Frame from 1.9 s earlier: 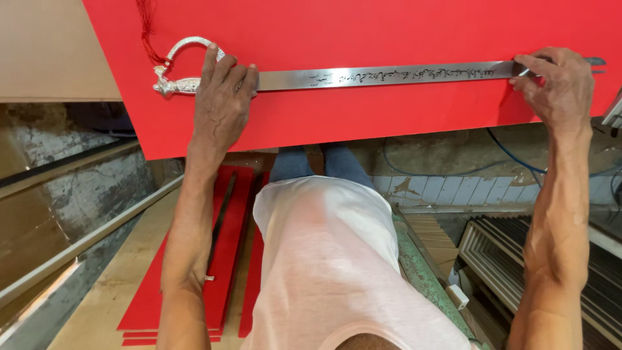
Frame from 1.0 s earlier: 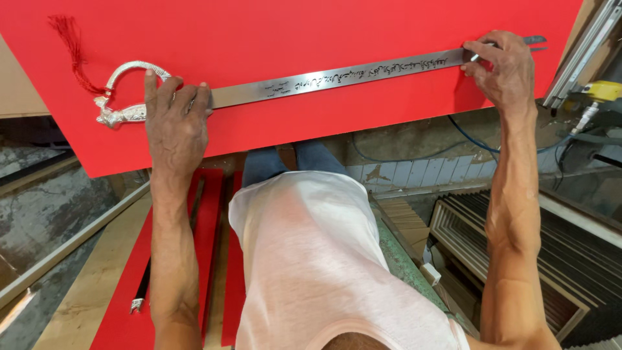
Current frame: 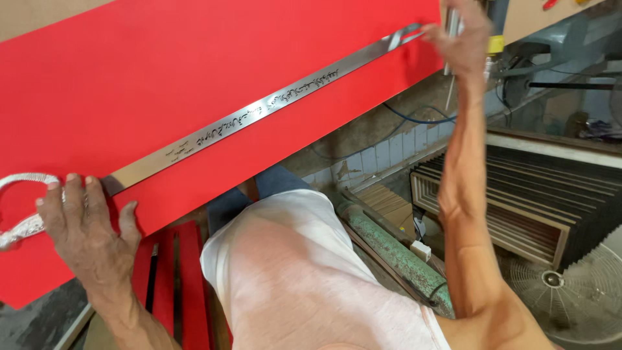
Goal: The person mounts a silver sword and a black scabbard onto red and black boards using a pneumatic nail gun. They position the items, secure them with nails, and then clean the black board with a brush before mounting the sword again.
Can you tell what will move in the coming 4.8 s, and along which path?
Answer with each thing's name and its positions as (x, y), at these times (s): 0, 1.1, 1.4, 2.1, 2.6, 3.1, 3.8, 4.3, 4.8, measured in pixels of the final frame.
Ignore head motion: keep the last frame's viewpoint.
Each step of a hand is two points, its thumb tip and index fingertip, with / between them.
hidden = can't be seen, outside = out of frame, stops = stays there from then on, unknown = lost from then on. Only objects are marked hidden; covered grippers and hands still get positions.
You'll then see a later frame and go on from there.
silver sword with inscribed forked blade: (238, 120) (235, 124) (235, 124) (230, 115) (240, 102) (227, 104) (178, 76) (150, 66) (132, 65)
large red board: (214, 92) (214, 92) (214, 92) (214, 92) (214, 92) (203, 78) (175, 71) (157, 65) (142, 64)
yellow pneumatic nail gun: (489, 24) (428, 183) (335, 240) (317, 213) (320, 189) (318, 177) (206, 185) (170, 216) (173, 219)
left hand: (134, 204)/(94, 189) (6, 245)/outside (20, 253)/outside (188, 214)/(151, 166) (144, 192)/(117, 151) (121, 213)/(83, 170) (50, 241)/(39, 147) (55, 249)/(41, 147) (46, 249)/(29, 157)
right hand: (421, 30)/(444, 2) (423, 183)/(433, 168) (331, 236)/(333, 233) (308, 214)/(313, 211) (312, 195)/(318, 183) (311, 192)/(315, 168) (217, 194)/(214, 189) (209, 173)/(192, 183) (196, 192)/(189, 173)

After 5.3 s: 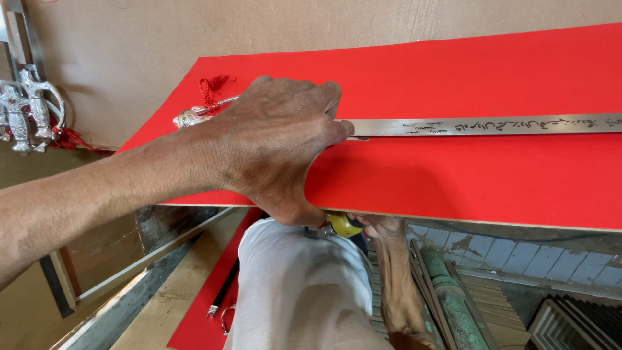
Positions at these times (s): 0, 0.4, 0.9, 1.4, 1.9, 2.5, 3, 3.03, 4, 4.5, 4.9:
silver sword with inscribed forked blade: (501, 125) (501, 121) (488, 116) (485, 110) (484, 108) (500, 143) (458, 149) (458, 150) (436, 147) (444, 147) (518, 183)
large red board: (466, 114) (468, 110) (450, 102) (445, 95) (449, 93) (498, 127) (483, 126) (483, 126) (483, 126) (473, 133) (553, 169)
yellow pneumatic nail gun: (342, 224) (340, 224) (334, 223) (331, 223) (332, 219) (512, 261) outside outside outside outside (599, 248)
left hand: (309, 222)/(327, 140) (308, 221)/(324, 140) (312, 215)/(315, 137) (308, 207)/(313, 138) (310, 208)/(317, 133) (309, 228)/(332, 149) (395, 203)/(390, 145) (412, 203)/(410, 143) (473, 193)/(506, 137) (490, 208)/(516, 139) (503, 236)/(536, 148)
right hand: (381, 197)/(362, 189) (364, 209)/(361, 190) (358, 205)/(350, 187) (351, 209)/(347, 190) (352, 202)/(348, 186) (486, 257)/(487, 258) outside outside outside (616, 274)/outside (584, 264)/(584, 234)

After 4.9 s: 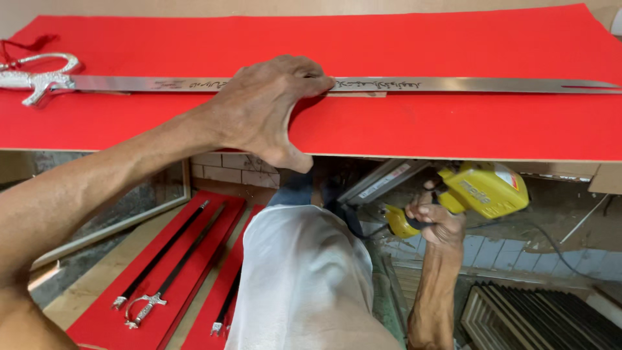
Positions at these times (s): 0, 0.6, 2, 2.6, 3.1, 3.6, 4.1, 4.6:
silver sword with inscribed forked blade: (253, 85) (263, 95) (256, 100) (260, 99) (270, 103) (275, 103) (284, 90) (281, 88)
large red board: (282, 73) (303, 87) (291, 92) (287, 87) (314, 88) (283, 77) (291, 64) (296, 54)
yellow pneumatic nail gun: (437, 194) (377, 189) (348, 197) (338, 197) (442, 206) outside outside outside
left hand: (298, 160)/(322, 78) (285, 169)/(319, 90) (293, 174)/(320, 111) (304, 178)/(320, 115) (297, 178)/(327, 99) (331, 160)/(332, 106) (358, 134)/(351, 117) (323, 136)/(337, 138)
right hand: (426, 210)/(428, 184) (380, 192)/(382, 180) (373, 198)/(374, 195) (359, 197)/(363, 187) (439, 206)/(438, 197) outside outside outside

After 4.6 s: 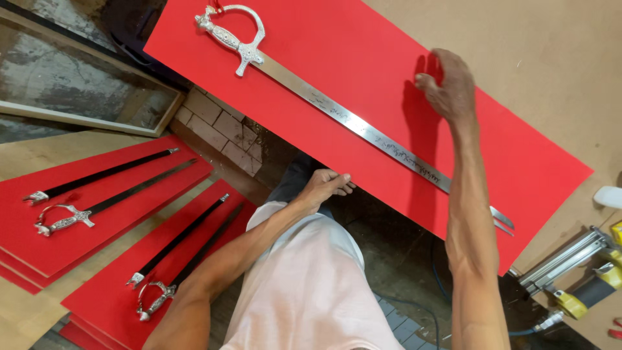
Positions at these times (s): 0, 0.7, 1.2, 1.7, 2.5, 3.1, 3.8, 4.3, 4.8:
silver sword with inscribed forked blade: (345, 117) outside outside (396, 77) (396, 82) (389, 72) (395, 79) stops
large red board: (364, 97) outside (451, 4) (360, 92) (360, 102) stops
left hand: (350, 172)/(356, 179) (325, 84)/(312, 107) outside (436, 58)/(444, 30) (410, 105)/(413, 92) (363, 70)/(371, 41) (412, 130)/(420, 114) (469, 155)/(481, 139) (562, 82)/outside
right hand: (416, 78)/(433, 55) outside (474, 149)/(484, 140) (379, 191)/(380, 184) (460, 150)/(479, 138) (562, 196)/(547, 195) outside outside (619, 185)/outside

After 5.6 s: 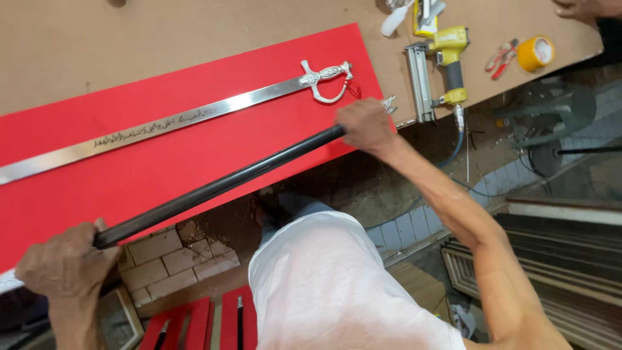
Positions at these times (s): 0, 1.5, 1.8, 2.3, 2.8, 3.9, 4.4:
black scabbard with silver ends: (228, 182) (192, 193) (198, 171) (201, 170) (196, 172) (196, 183) (191, 187)
left hand: (112, 218)/(90, 253) (64, 240)/(44, 258) (117, 220)/(92, 209) (150, 202)/(141, 193) (151, 204)/(142, 195) (175, 199)/(146, 213) (146, 195)/(142, 223)
right hand: (341, 125)/(342, 124) (340, 136)/(345, 136) (334, 138)/(338, 111) (341, 138)/(342, 115) (340, 139)/(344, 118) (343, 131)/(349, 129) (354, 129)/(359, 129)

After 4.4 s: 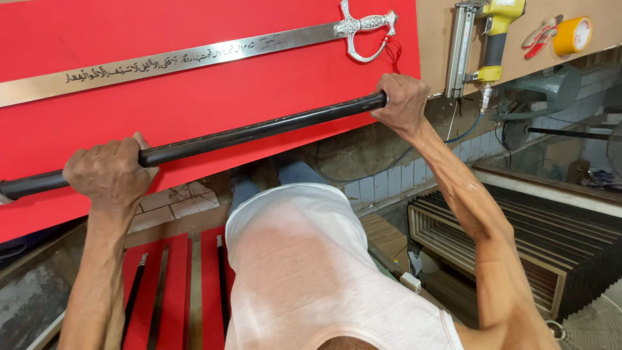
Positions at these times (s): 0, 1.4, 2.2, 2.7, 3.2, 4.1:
black scabbard with silver ends: (199, 146) (191, 121) (194, 119) (189, 111) (206, 99) (199, 124)
left hand: (130, 140)/(128, 173) (174, 145)/(126, 141) (183, 132)/(163, 120) (171, 108)/(155, 113) (193, 111)/(170, 100) (199, 133)/(190, 113)
right hand: (381, 92)/(389, 93) (361, 90)/(364, 63) (367, 91)/(368, 67) (368, 65)/(365, 66) (366, 57)/(364, 58) (370, 93)/(373, 69)

